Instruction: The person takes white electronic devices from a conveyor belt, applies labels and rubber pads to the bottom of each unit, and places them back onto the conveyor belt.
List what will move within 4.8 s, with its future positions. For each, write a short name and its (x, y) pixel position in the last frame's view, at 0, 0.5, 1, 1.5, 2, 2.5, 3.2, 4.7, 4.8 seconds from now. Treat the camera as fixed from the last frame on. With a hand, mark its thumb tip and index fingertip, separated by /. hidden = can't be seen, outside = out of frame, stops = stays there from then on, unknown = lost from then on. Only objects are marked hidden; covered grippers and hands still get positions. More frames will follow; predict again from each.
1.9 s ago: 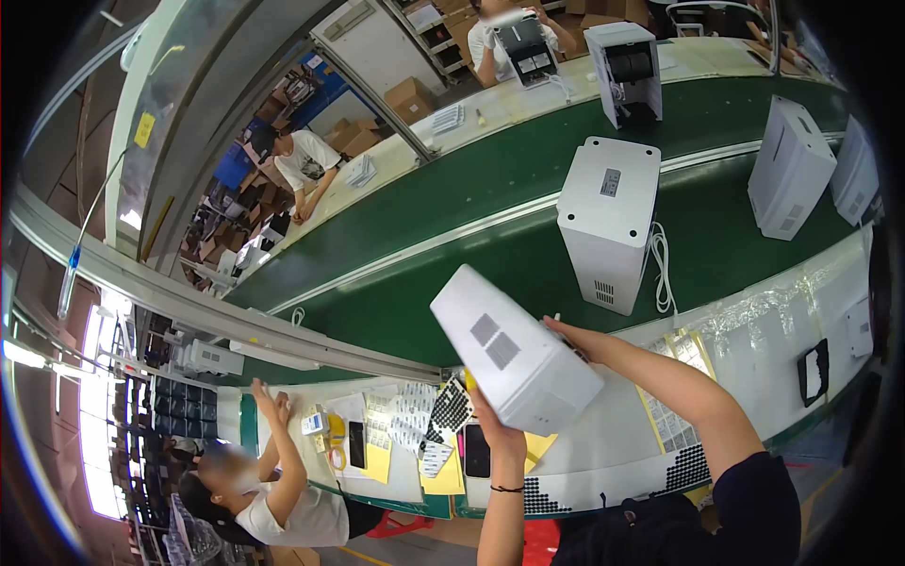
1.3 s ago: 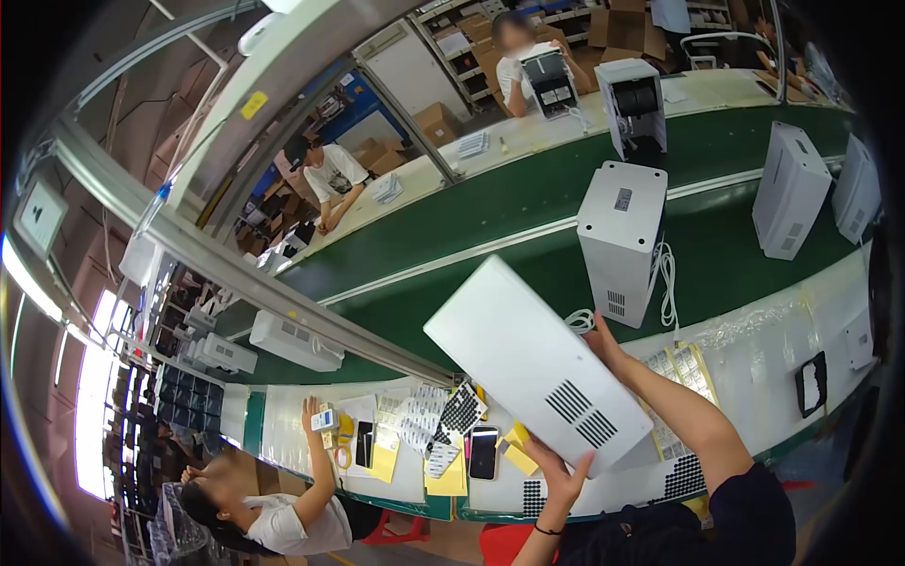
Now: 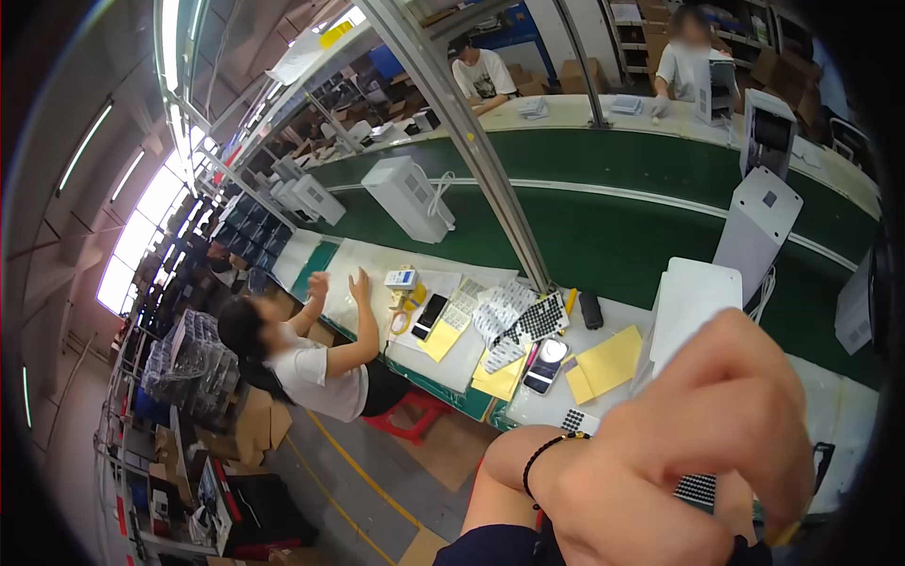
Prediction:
right hand: (718, 353)/(705, 352) (734, 361)/(725, 360) (726, 399)/(723, 396) (694, 466)/(695, 462) (690, 475)/(691, 470) (688, 471)/(692, 466) (738, 277)/(744, 273) (726, 271)/(733, 259) (726, 271)/(733, 259)

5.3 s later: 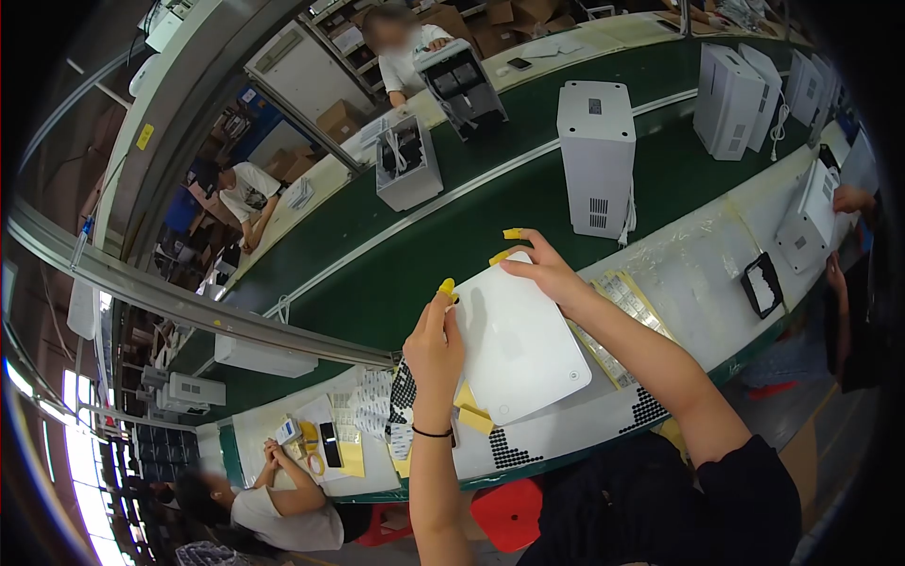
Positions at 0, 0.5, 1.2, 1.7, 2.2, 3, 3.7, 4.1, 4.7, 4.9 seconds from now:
yellow label backing sheet: (472, 412) (472, 412) (472, 412) (472, 412) (472, 412) (472, 412) (488, 416) (465, 394) (460, 536) (488, 539)
black round rubber pad: hidden hidden (483, 436) (500, 409) stops
left hand: (451, 310)/(446, 294) (434, 397)/(381, 394) (486, 441)/(425, 439) (496, 417)/(446, 402) (499, 428)/(504, 410) (481, 422)/(462, 434) (490, 422)/(486, 418) (461, 416)/(457, 414) (477, 532)/(461, 536) (495, 523)/(469, 518)
right hand: (502, 263)/(508, 237) (567, 325)/(575, 308) (578, 393)/(583, 378) (567, 376)/(574, 332) (569, 377)/(577, 332) (570, 373)/(578, 330) (538, 413)/(536, 395) (533, 405)/(530, 388) (524, 503)/(516, 494) (535, 493)/(529, 486)

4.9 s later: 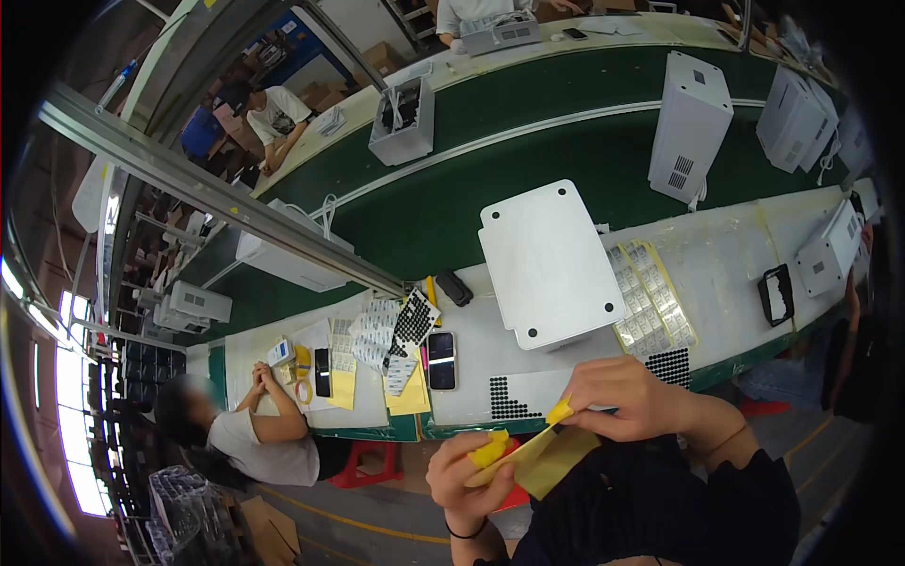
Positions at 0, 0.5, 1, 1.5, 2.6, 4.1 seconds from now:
yellow label backing sheet: (547, 456) (547, 440) (549, 440) (569, 430) (572, 416) (672, 383)
silver printed label: hidden (565, 403) (590, 287) (550, 258) (547, 257) (560, 257)
left hand: (518, 459)/(492, 449) (510, 424)/(519, 406) (507, 421)/(518, 404) (533, 417)/(541, 401) (541, 410)/(548, 397) (589, 376)/(591, 347)
right hand: (569, 427)/(566, 415) (572, 386)/(574, 383) (597, 277)/(596, 251) (542, 255)/(527, 208) (540, 255)/(527, 214) (674, 363)/(671, 360)

